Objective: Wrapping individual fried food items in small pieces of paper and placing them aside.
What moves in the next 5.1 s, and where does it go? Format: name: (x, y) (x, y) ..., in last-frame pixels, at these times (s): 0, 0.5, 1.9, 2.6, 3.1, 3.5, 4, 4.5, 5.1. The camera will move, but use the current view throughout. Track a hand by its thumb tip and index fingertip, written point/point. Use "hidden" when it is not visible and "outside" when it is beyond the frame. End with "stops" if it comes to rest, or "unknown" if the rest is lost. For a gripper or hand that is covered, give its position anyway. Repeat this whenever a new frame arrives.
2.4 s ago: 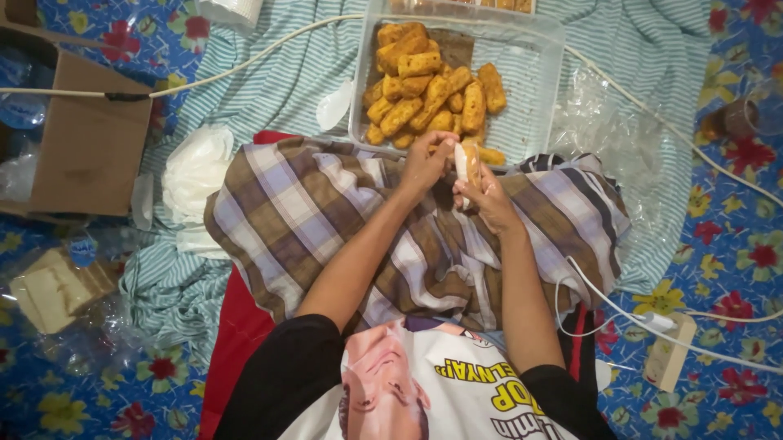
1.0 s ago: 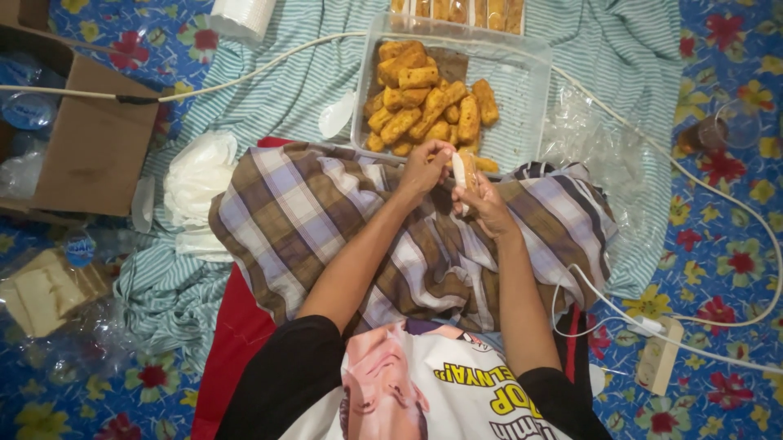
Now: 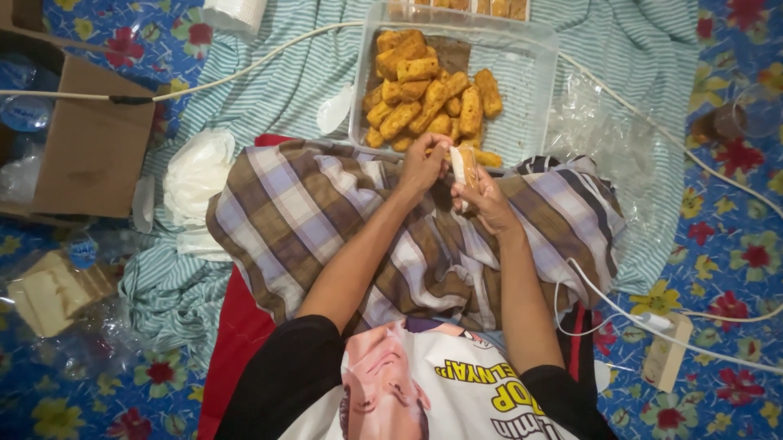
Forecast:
fried snack in paper and clear plastic wrapper: (464, 174) (464, 173) (464, 171) (472, 167) (477, 170) (476, 175) (478, 178) (494, 181) (496, 160)
left hand: (444, 144)/(451, 142) (448, 145)/(454, 142) (437, 140)/(444, 140) (437, 144)/(440, 142) (435, 149)/(439, 147) (441, 155)/(444, 152) (446, 160)/(449, 157) (426, 163)/(428, 159) (429, 157)/(431, 155)
right hand: (455, 185)/(458, 168) (455, 185)/(458, 166) (455, 183)/(458, 169) (463, 175)/(469, 162) (467, 178)/(473, 167) (466, 182)/(472, 172) (467, 185)/(475, 176) (487, 185)/(493, 176) (489, 173)/(496, 162)

